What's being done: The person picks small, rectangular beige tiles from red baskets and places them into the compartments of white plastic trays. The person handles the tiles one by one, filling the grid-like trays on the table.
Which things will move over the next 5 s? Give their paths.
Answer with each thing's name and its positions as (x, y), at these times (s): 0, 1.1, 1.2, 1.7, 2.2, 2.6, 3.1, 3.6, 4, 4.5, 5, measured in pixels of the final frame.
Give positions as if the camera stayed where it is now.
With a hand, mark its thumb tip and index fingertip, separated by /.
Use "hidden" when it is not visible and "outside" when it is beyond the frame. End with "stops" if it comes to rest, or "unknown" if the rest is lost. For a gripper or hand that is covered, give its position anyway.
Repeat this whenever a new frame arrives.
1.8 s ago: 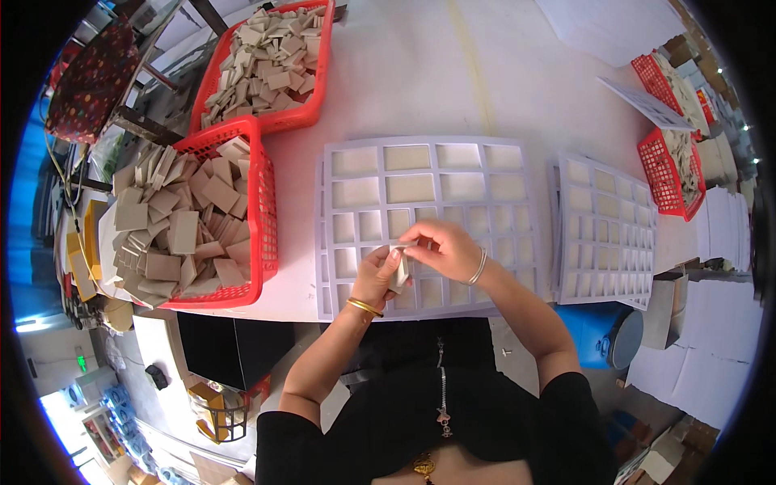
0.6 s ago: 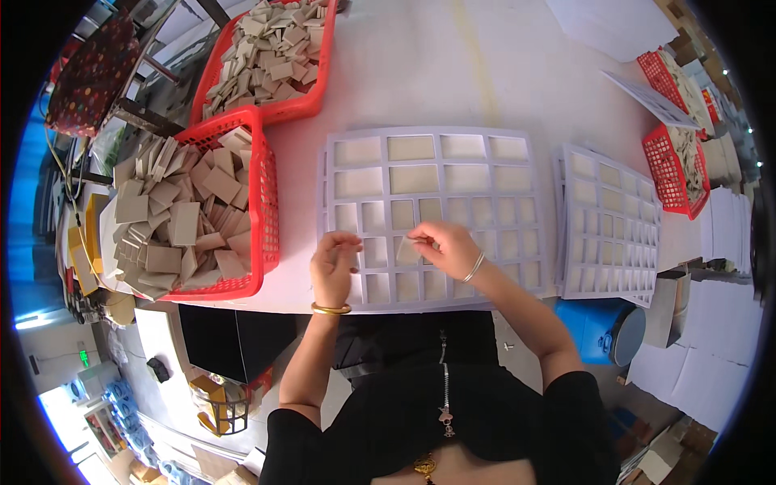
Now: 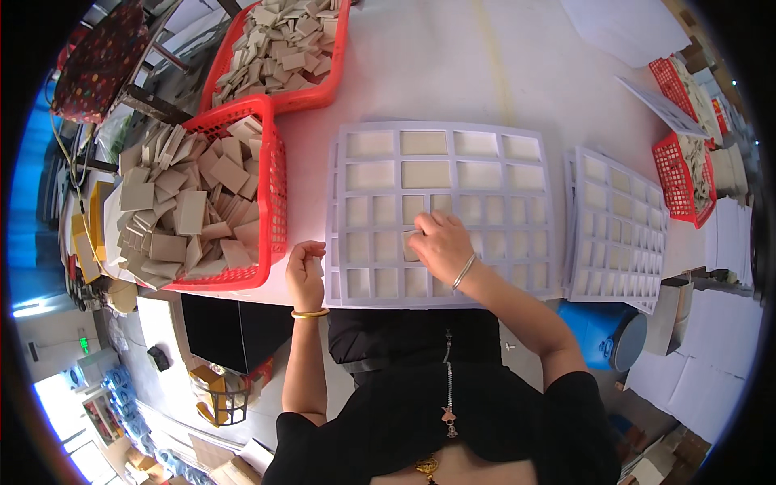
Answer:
white grid tray: (446, 209) (449, 201) (450, 195) (622, 223) (641, 240) stops
small beige tile: hidden hidden hidden hidden (438, 235) (418, 214) stops
large beige tile: hidden hidden hidden hidden hidden hidden hidden (310, 177) (416, 177) (429, 178) (428, 178)
large beige tile: hidden hidden hidden hidden hidden hidden hidden hidden (461, 172) (484, 133) (425, 146)
left hand: (309, 256)/(317, 247) (331, 253)/(322, 243) (329, 253)/(320, 243) (542, 252)/(550, 226) (432, 234)/(431, 216) (288, 279)/(284, 274) (206, 216)/(183, 201) (314, 208)/(290, 170) (415, 204)/(409, 164) (420, 197)/(424, 163) (409, 200)/(422, 175)
right hand: (420, 246)/(421, 247) (549, 236)/(556, 229) (555, 235)/(560, 228) (686, 255)/(696, 256) (444, 246)/(442, 223) (426, 204)/(422, 194) (423, 208)/(420, 203) (408, 198)/(404, 193) (473, 162)/(463, 157) (499, 140)/(500, 133) (436, 142)/(436, 134)

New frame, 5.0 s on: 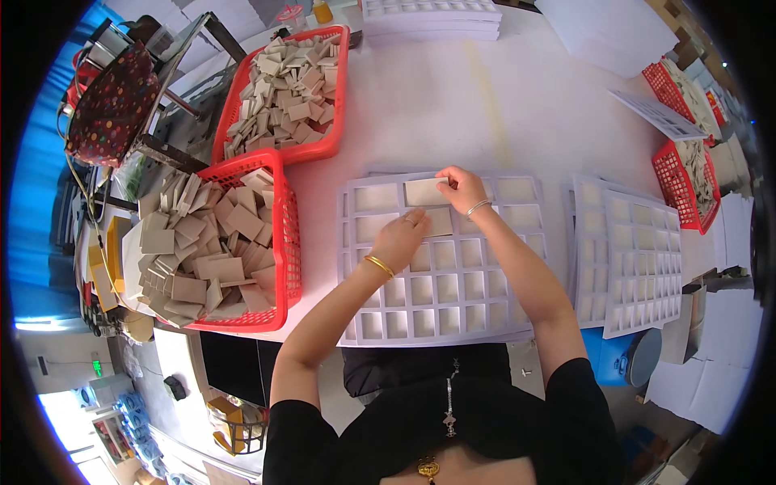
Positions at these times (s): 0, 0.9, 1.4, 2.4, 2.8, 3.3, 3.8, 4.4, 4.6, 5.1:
bunch of small beige tiles: hidden hidden hidden (305, 100) (377, 189) (388, 278) (409, 284) (399, 298) (408, 313) (335, 314)
small beige tile: hidden hidden hidden hidden (435, 208) (443, 254) stops
small beige tile: hidden hidden hidden hidden hidden hidden (418, 264) (445, 290) hidden hidden
left hand: (415, 243)/(426, 219) (405, 186)/(403, 184) (314, 123)/(293, 95) (286, 83)/(295, 91) (363, 169)/(379, 173) (372, 260)/(383, 258) (407, 265)/(405, 262) (398, 291)/(398, 284) (414, 294)/(416, 289) (344, 305)/(339, 297)
right hand: (438, 186)/(438, 178) (434, 211)/(427, 205) (431, 224)/(427, 210) (421, 196)/(424, 172) (438, 208)/(443, 195) (448, 246)/(443, 238) (425, 259)/(427, 245) (451, 278)/(455, 272) (428, 299)/(430, 290) (426, 280)/(426, 278)

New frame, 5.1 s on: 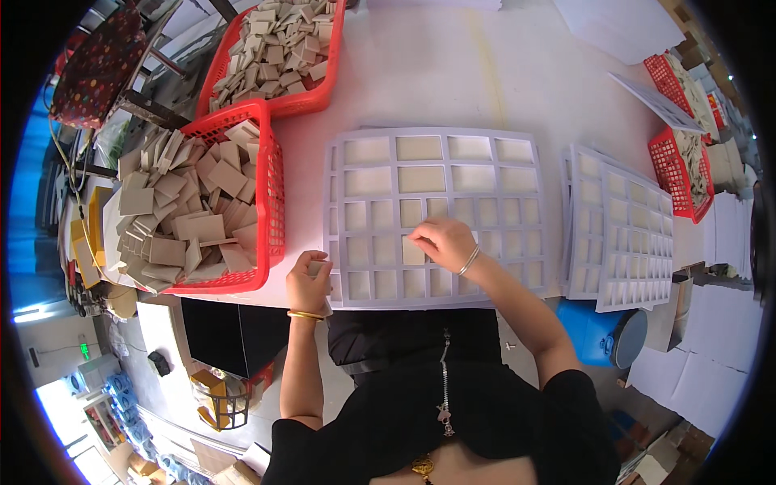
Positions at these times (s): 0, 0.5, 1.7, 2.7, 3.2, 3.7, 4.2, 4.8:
white grid tray: (441, 213) (440, 213) (526, 189) (621, 220) stops
bunch of small beige tiles: (320, 274) hidden hidden (426, 229) (357, 232) (373, 227) (353, 233) (393, 252)
small beige tile: hidden hidden hidden (455, 249) (421, 219) stops
left hand: (329, 264)/(324, 256) (339, 257)/(333, 245) (402, 242)/(396, 216) (417, 214)/(412, 207) (363, 242)/(348, 216) (375, 233)/(361, 210) (348, 228)/(347, 216) (388, 247)/(386, 239)
right hand: (417, 239)/(418, 236) (437, 248)/(430, 236) (628, 239)/(628, 232) (451, 248)/(458, 230) (426, 215)/(423, 205) (423, 218)/(417, 207) (402, 203)/(405, 198) (403, 219)/(401, 210)

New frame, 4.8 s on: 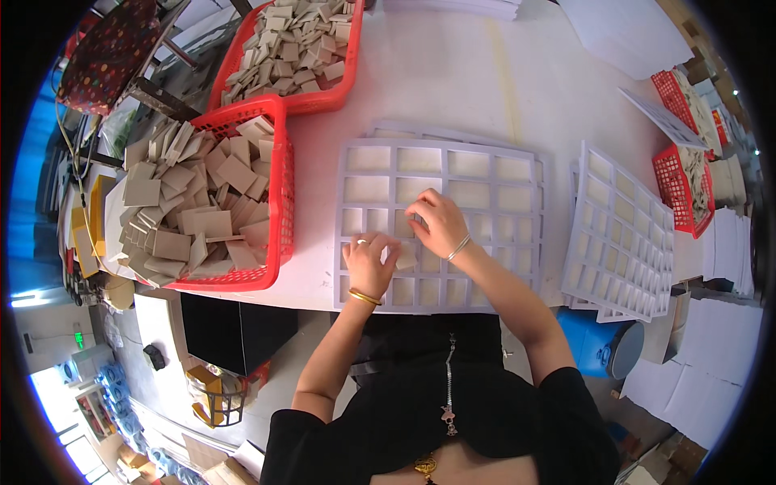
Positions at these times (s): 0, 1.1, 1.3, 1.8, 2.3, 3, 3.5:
large beige tile: hidden hidden hidden (325, 234) (453, 157) (417, 161) (413, 160)
left hand: (397, 251)/(395, 243) (234, 230)/(232, 217) (222, 213)/(220, 206) (330, 228)/(315, 218) (229, 240)/(222, 220) (264, 261)/(265, 233) (259, 265)/(259, 246)
right hand: (413, 223)/(412, 215) (414, 269)/(415, 269) (409, 268)/(414, 268) (372, 264)/(373, 237) (469, 164)/(470, 153) (432, 163)/(424, 157) (438, 174)/(424, 168)

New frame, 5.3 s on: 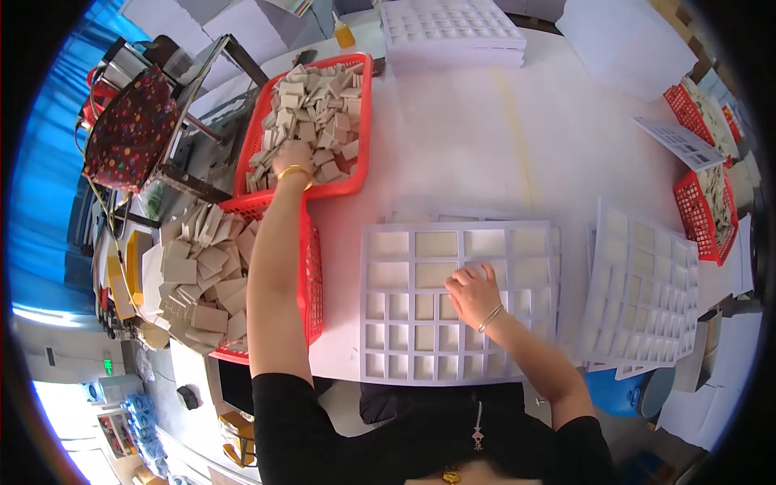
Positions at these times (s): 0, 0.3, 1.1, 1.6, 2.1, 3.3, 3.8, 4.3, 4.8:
white grid tray: (458, 303) (458, 303) (458, 303) (458, 303) (460, 299) (459, 304) (616, 278) (654, 292) (654, 294)
small beige tile: hidden hidden (439, 318) (450, 335) (451, 337) (451, 337) (451, 337) hidden hidden
left hand: (302, 158)/(301, 150) (301, 171)/(296, 164) (431, 322)/(427, 309) (372, 341)/(357, 325) (361, 322)/(357, 311) (350, 337)/(347, 319) (518, 310)/(519, 284) (535, 329)/(541, 301) (248, 289)/(244, 266)
right hand: (454, 293)/(450, 287) (457, 293)/(454, 288) (451, 314)/(455, 302) (453, 328)/(451, 325) (492, 344)/(486, 335) (548, 337)/(562, 323) (692, 313)/(692, 308) (641, 298)/(658, 278) (565, 280)/(569, 261)

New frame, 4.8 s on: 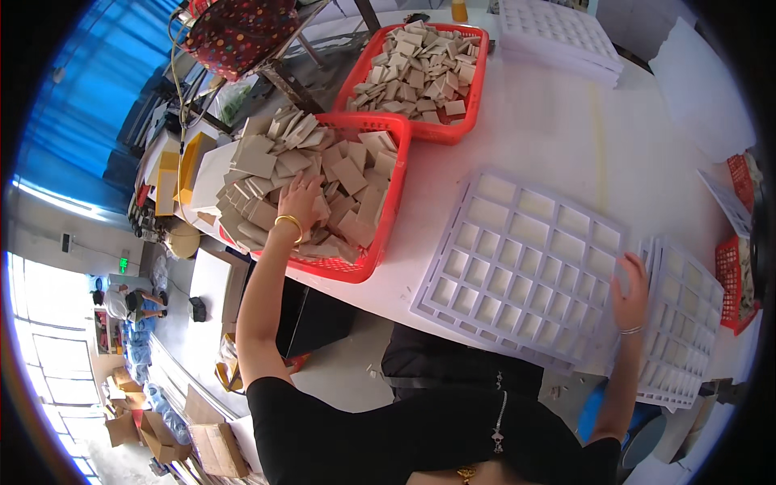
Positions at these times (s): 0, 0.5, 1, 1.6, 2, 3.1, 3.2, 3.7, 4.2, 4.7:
large beige tile: hidden (374, 206) (513, 273) (525, 232) stops
large beige tile: hidden hidden (531, 281) (601, 251) (558, 206) (533, 209) stops
left hand: (316, 204)/(321, 180) (387, 209)/(375, 196) (511, 278)/(510, 271) (522, 220)/(524, 219) (511, 235)/(525, 225) (528, 274)/(539, 244) (524, 273)/(536, 246) (430, 99)/(428, 97) (367, 118)/(356, 97) (364, 87)/(357, 81)
right hand: (616, 279)/(622, 261) (542, 287)/(551, 257) (536, 289)/(543, 280) (609, 264)/(623, 251) (568, 214)/(577, 207) (542, 216)/(542, 208) (538, 219)/(536, 212) (537, 235)/(533, 218) stops

